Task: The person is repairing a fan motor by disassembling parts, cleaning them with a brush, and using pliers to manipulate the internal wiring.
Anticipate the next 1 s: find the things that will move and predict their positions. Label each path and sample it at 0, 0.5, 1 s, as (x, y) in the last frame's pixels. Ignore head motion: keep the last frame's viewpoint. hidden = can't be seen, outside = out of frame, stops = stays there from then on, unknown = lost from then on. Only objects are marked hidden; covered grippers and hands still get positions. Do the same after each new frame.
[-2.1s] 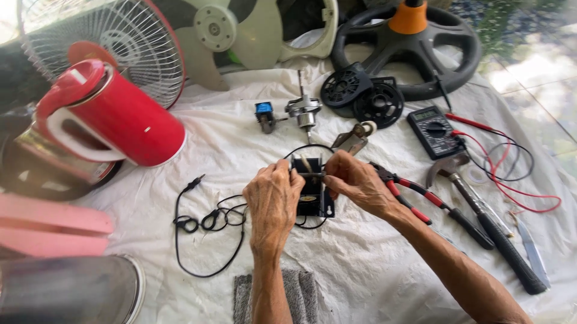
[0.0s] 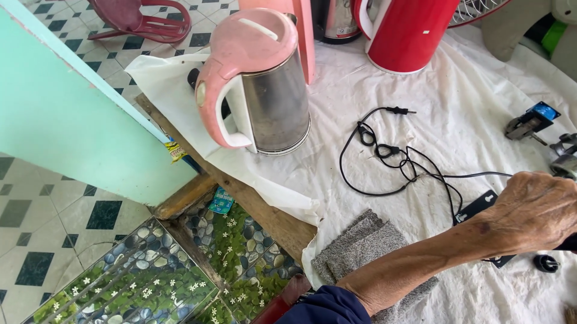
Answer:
black motor assembly with mounting bracket: (514, 229) (533, 232) (555, 234)

